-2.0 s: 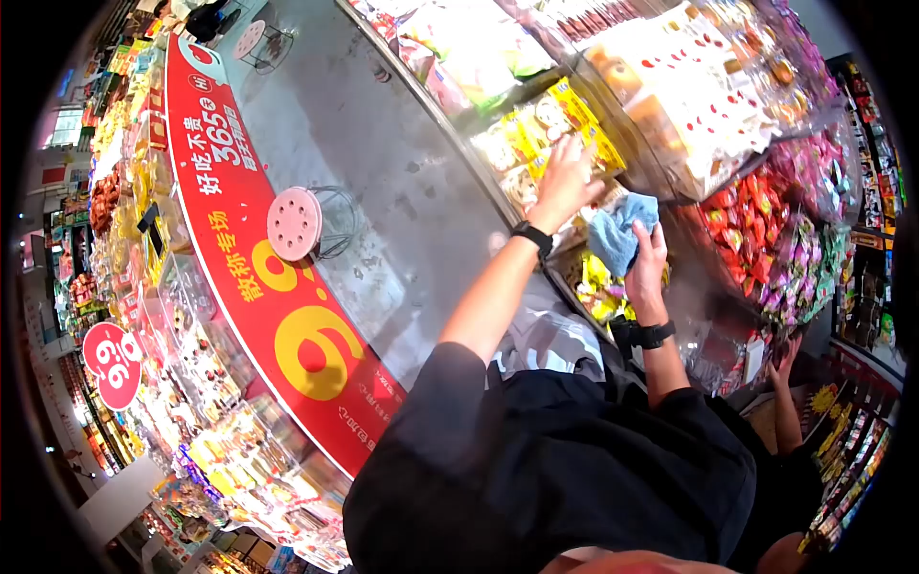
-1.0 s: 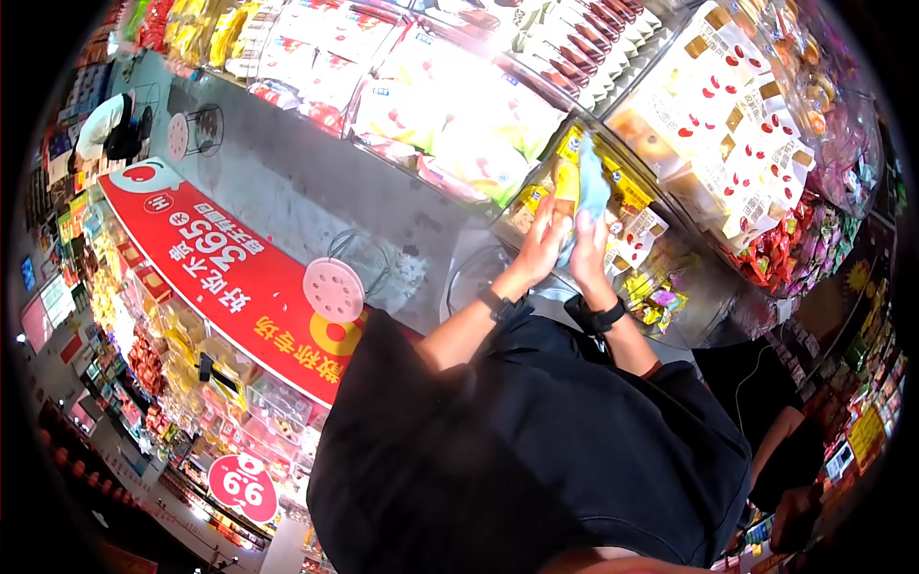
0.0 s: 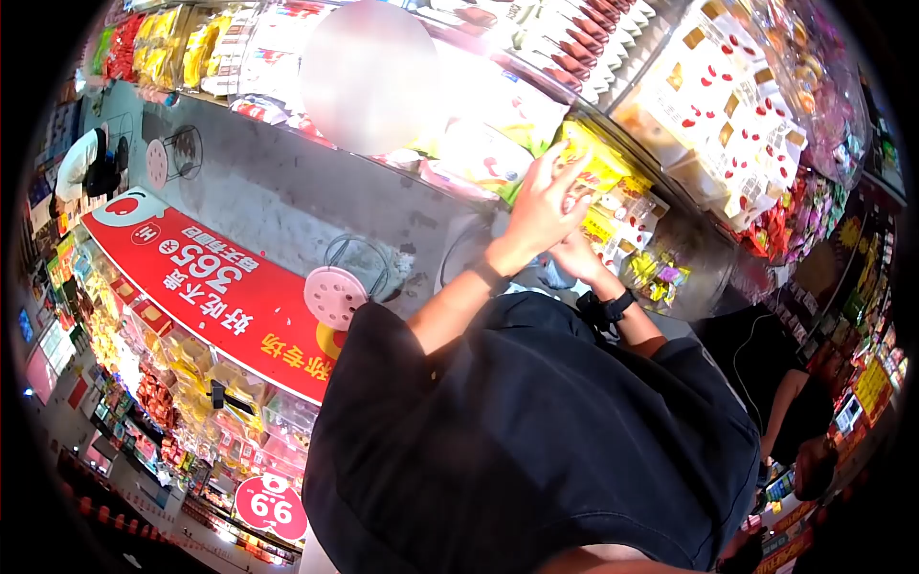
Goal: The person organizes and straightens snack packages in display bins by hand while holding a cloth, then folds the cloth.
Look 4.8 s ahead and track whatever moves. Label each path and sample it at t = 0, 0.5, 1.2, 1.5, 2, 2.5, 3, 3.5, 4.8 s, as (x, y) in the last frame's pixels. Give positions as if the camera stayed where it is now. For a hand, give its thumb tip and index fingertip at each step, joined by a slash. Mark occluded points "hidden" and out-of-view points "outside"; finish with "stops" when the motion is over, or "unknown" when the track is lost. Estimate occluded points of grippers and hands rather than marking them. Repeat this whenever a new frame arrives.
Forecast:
blue cleaning cloth: (556, 270) (505, 238) (418, 188) (393, 170) (508, 45) (510, 30) (550, 26) (550, 25) (542, 48)
yellow snack packet with cartoon print: (592, 165) (631, 184) (622, 185) (622, 185) (622, 185) hidden hidden hidden hidden
left hand: (587, 202)/(587, 157) (635, 215)/(647, 182) (379, 133)/(353, 101) (374, 133)/(365, 97) outside (470, 10)/outside outside outside outside
right hand: (540, 235)/(533, 221) (575, 234)/(579, 217) (390, 147)/(410, 123) (393, 139)/(416, 119) outside (514, 13)/outside outside outside outside

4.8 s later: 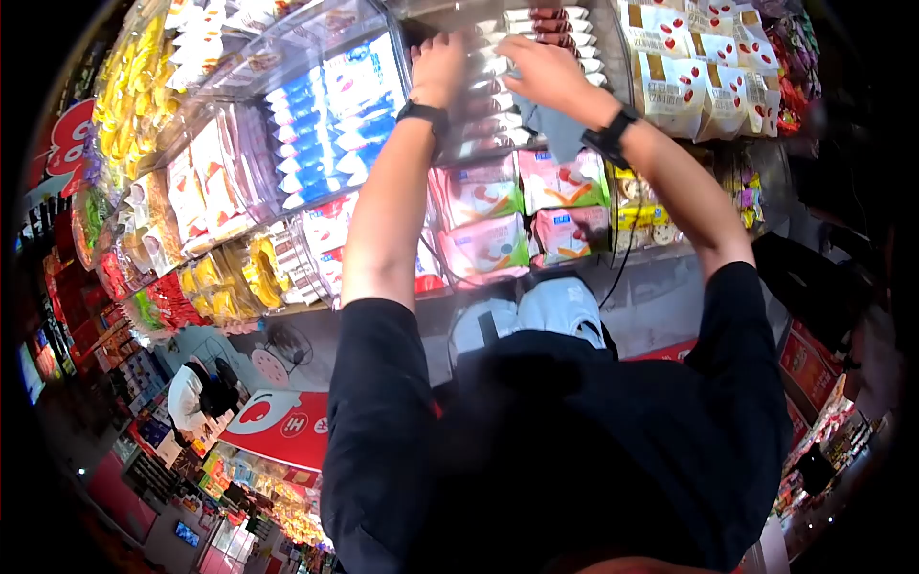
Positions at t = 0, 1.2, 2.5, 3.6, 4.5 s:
blue cleaning cloth: (553, 126) (451, 113) (342, 177) (309, 112) (395, 252)
blue and white snack packet: hidden (352, 76) (288, 147) (250, 108) hidden
left hand: (459, 65)/(458, 29) (355, 103)/(337, 91) (308, 197)/(307, 187) (299, 198)/(293, 184) (364, 275)/(356, 246)
right hand: (507, 74)/(498, 50) (415, 88)/(405, 65) (307, 146)/(304, 120) (270, 102)/(248, 90) (406, 273)/(385, 257)

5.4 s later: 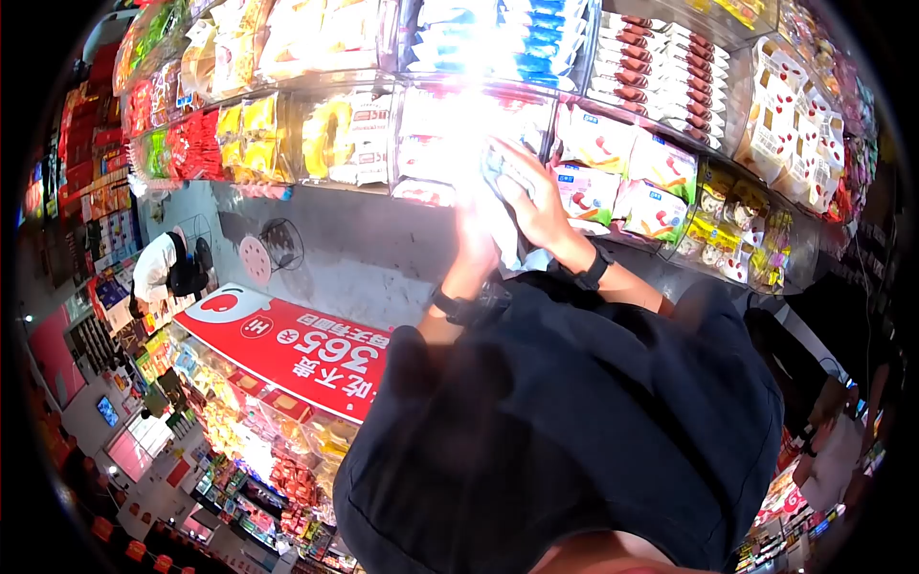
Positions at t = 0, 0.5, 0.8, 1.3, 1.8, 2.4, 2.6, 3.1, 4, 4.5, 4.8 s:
blue cleaning cloth: (503, 169) (449, 198) (412, 150) (357, 135) (357, 149) (328, 146) (355, 135) (479, 153) (501, 152) (487, 163) (482, 163)
white and red snack pouch: (485, 201) (444, 203) (409, 178) (341, 172) (335, 157) (344, 144) (341, 141) (413, 160) (431, 159) (426, 160) (419, 160)
left hand: (448, 173)/(481, 144) (415, 162)/(457, 139) (384, 165)/(419, 145) (330, 165)/(348, 137) (309, 145)/(331, 123) (334, 141)/(351, 127) (324, 147)/(342, 126) (396, 158)/(395, 152) (443, 166)/(453, 144) (438, 165)/(444, 147) (431, 163)/(438, 143)
right hand: (499, 187)/(491, 145) (450, 214)/(442, 178) (404, 152)/(405, 118) (351, 146)/(352, 119) (340, 158)/(354, 132) (333, 163)/(317, 136) (353, 142)/(345, 116) (458, 132)/(459, 114) (500, 150)/(497, 126) (490, 179)/(483, 142) (481, 175)/(483, 142)

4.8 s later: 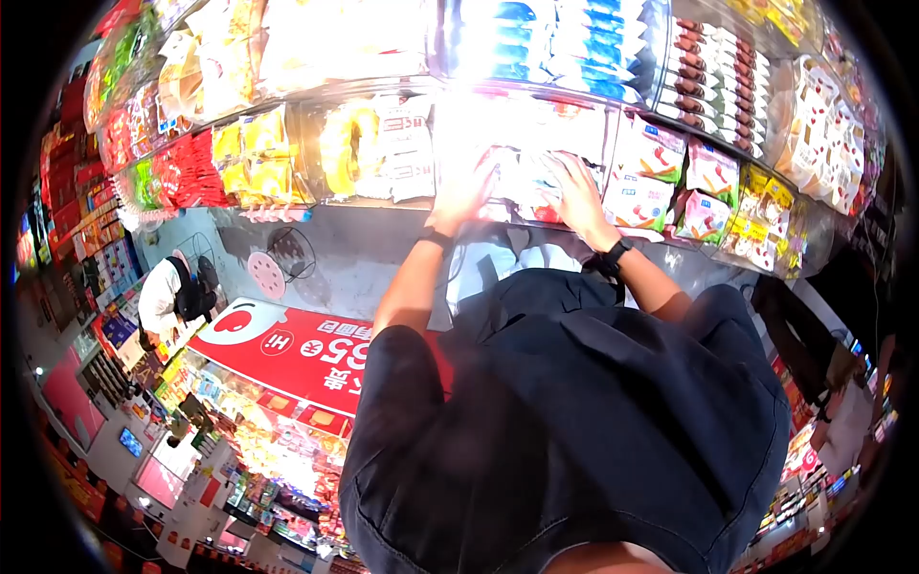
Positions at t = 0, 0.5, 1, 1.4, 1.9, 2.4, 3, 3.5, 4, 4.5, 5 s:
blue cleaning cloth: (549, 181) (398, 206) (354, 174) (352, 172) (371, 169) (322, 267) (372, 211) (384, 213) (378, 214) (371, 218) (306, 270)
clear packet of yellow cake: (340, 148) (342, 140) (337, 134) (319, 143) (330, 147) (312, 179) stops
clear plastic bottle with red label: hidden hidden hidden hidden hidden hidden (390, 164) (380, 172) (363, 178) hidden hidden
left hand: (486, 179)/(494, 157) (352, 152)/(313, 135) (341, 150)/(315, 131) (320, 165)/(297, 151) (350, 164)/(316, 150) (305, 243)/(307, 241) (376, 169)/(377, 170) (366, 169)/(372, 169) (360, 173)/(355, 174) (362, 187)/(354, 185) (293, 270)/(296, 268)
right hand: (546, 193)/(549, 159) (384, 187)/(381, 172) (341, 157)/(352, 138) (340, 158)/(355, 144) (354, 153)/(364, 140) (318, 262)/(318, 263) (369, 206)/(370, 206) (382, 207)/(384, 207) (374, 207)/(377, 207) (367, 210)/(367, 210) (299, 260)/(301, 257)

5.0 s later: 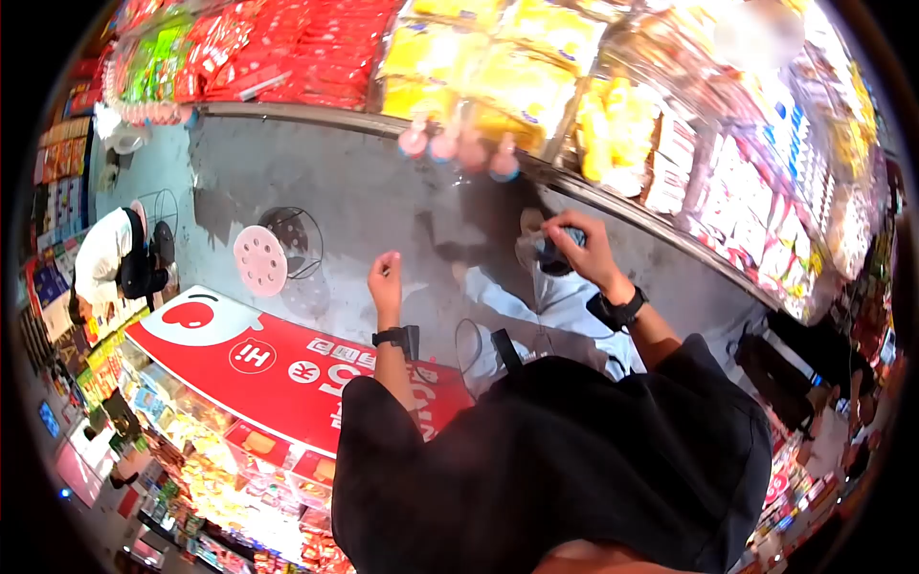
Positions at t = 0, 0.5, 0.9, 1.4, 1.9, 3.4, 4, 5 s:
blue cleaning cloth: (560, 251) (632, 166) (652, 167) (651, 176) (655, 163) (760, 211) hidden hidden
clear packet of yellow cake: (600, 129) (609, 114) (607, 108) (609, 109) (623, 88) (603, 98) stops
brown and white snack packet: hidden (679, 139) (679, 139) (679, 139) (679, 139) (754, 175) (713, 118) (721, 124)
left hand: (395, 255)/(395, 253) (611, 140)/(603, 125) (622, 148)/(587, 110) (630, 138)/(609, 120) (640, 120)/(620, 71) (671, 192)/(677, 157) (698, 113)/(714, 82) (681, 120)/(680, 117)
right hand: (552, 232)/(549, 228) (637, 141)/(644, 130) (651, 140)/(655, 138) (645, 157)/(636, 141) (650, 120)/(655, 106) (764, 187)/(766, 170) (714, 119)/(716, 101) (722, 154)/(731, 152)

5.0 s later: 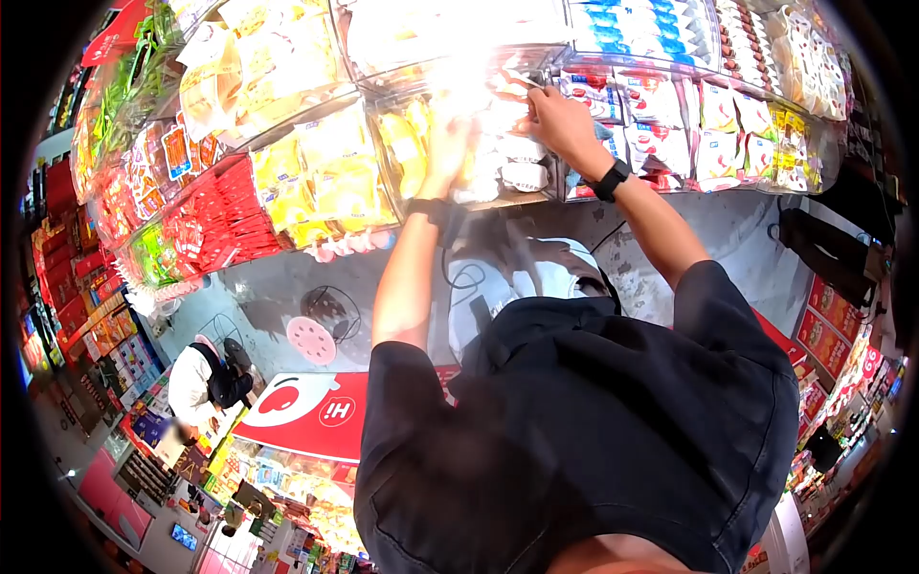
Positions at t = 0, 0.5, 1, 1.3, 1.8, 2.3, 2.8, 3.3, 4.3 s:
blue cleaning cloth: hidden (522, 185) (579, 145) (549, 92) (530, 129) (522, 146) (512, 167) (363, 321) (229, 298)
brown and white snack packet: (514, 89) (520, 92) (507, 90) (484, 94) (486, 93) (500, 90) (504, 93) (504, 93) hidden
left hand: (471, 121)/(477, 111) (500, 138)/(490, 116) (496, 163)/(483, 134) (493, 160)/(485, 129) (479, 142)/(464, 122) (508, 128)/(496, 103) (503, 185)/(491, 155) (378, 328)/(379, 317) (202, 291)/(189, 281)
right hand: (522, 125)/(533, 113) (515, 157)/(532, 147) (525, 96)/(533, 93) (469, 113)/(471, 105) (489, 105)/(491, 98) (517, 95)/(519, 92) (503, 143)/(504, 127) (346, 331)/(343, 319) (218, 294)/(218, 284)

